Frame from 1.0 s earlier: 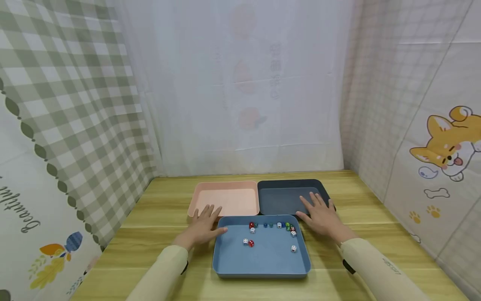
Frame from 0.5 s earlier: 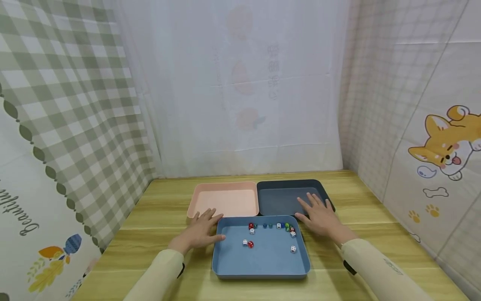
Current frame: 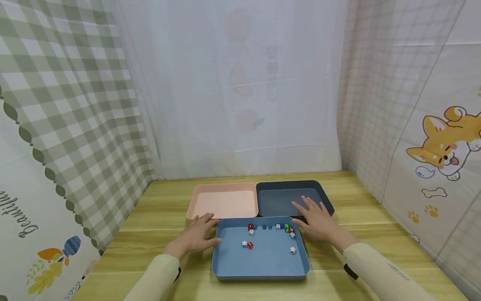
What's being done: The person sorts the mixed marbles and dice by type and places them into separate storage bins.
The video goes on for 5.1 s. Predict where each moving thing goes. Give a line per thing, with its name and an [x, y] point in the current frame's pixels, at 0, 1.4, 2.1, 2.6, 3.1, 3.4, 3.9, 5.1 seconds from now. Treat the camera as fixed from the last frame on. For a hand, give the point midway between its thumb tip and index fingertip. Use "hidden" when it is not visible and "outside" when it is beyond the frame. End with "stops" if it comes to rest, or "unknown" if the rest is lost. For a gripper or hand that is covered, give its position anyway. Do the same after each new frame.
white die: [292, 249] [293, 249] [289, 243] [287, 227] [293, 211] [297, 204] [294, 203] [287, 206]
right hand: [298, 214] [299, 255] [296, 247] [294, 231] [299, 215] [303, 207] [301, 206] [296, 205]

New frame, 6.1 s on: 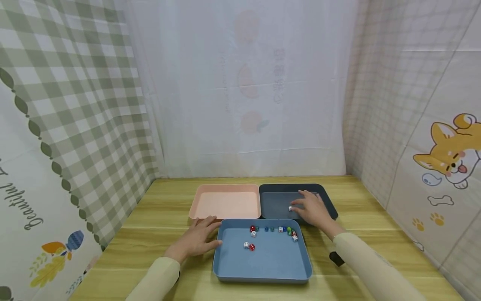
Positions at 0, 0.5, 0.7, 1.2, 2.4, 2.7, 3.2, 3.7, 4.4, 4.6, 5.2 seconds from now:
white die: [295, 237] [295, 237] [294, 238] [292, 239] [288, 234] [291, 222] [298, 208] [299, 207] [294, 209] stops
right hand: [297, 210] [295, 230] [298, 236] [298, 241] [294, 237] [298, 225] [304, 211] stops

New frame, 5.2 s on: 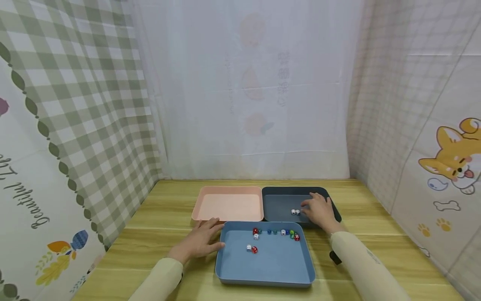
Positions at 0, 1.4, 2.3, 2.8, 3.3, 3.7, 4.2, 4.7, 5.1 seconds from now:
red die: [297, 237] [297, 237] [296, 238] [295, 239] [292, 238] [294, 230] [301, 216] [312, 212] [311, 212]
right hand: [307, 211] [300, 234] [302, 243] [301, 244] [300, 241] [301, 234] [309, 220] [319, 215] [318, 215]

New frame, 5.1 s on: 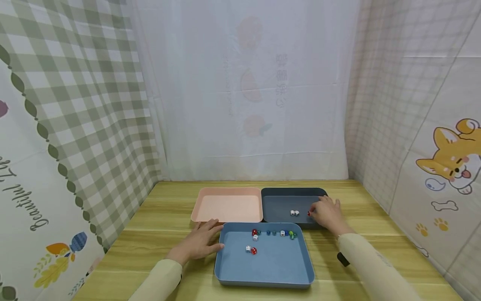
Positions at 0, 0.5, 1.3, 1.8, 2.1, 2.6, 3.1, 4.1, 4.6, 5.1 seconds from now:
red die: [254, 251] [254, 251] [254, 251] [254, 251] [254, 251] [254, 251] [254, 251] [257, 252] [262, 239] [280, 215]
right hand: [317, 216] [313, 215] [311, 209] [313, 210] [305, 208] [276, 223] [260, 250] [262, 255] [268, 242] [286, 219]

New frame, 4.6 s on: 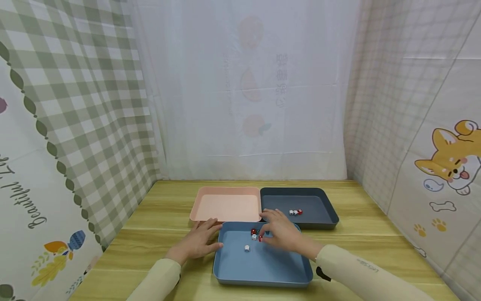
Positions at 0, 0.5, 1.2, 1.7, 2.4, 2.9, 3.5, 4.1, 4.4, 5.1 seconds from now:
red die: [261, 238] [279, 215] [303, 206] [306, 212] [306, 216] stops
right hand: [267, 241] [285, 219] [309, 209] [313, 215] [312, 208] [308, 208] [303, 214] [296, 221] [285, 222] [254, 228]

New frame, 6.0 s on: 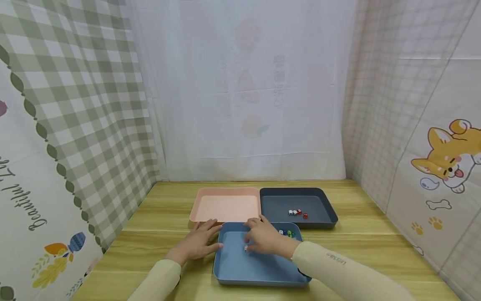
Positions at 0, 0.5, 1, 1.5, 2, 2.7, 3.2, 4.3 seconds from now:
white die: [246, 248] [246, 249] [254, 221] [291, 199] [315, 203] [306, 211] stops
right hand: [251, 251] [252, 252] [259, 224] [298, 202] [321, 207] [314, 209] [309, 206] [280, 226]

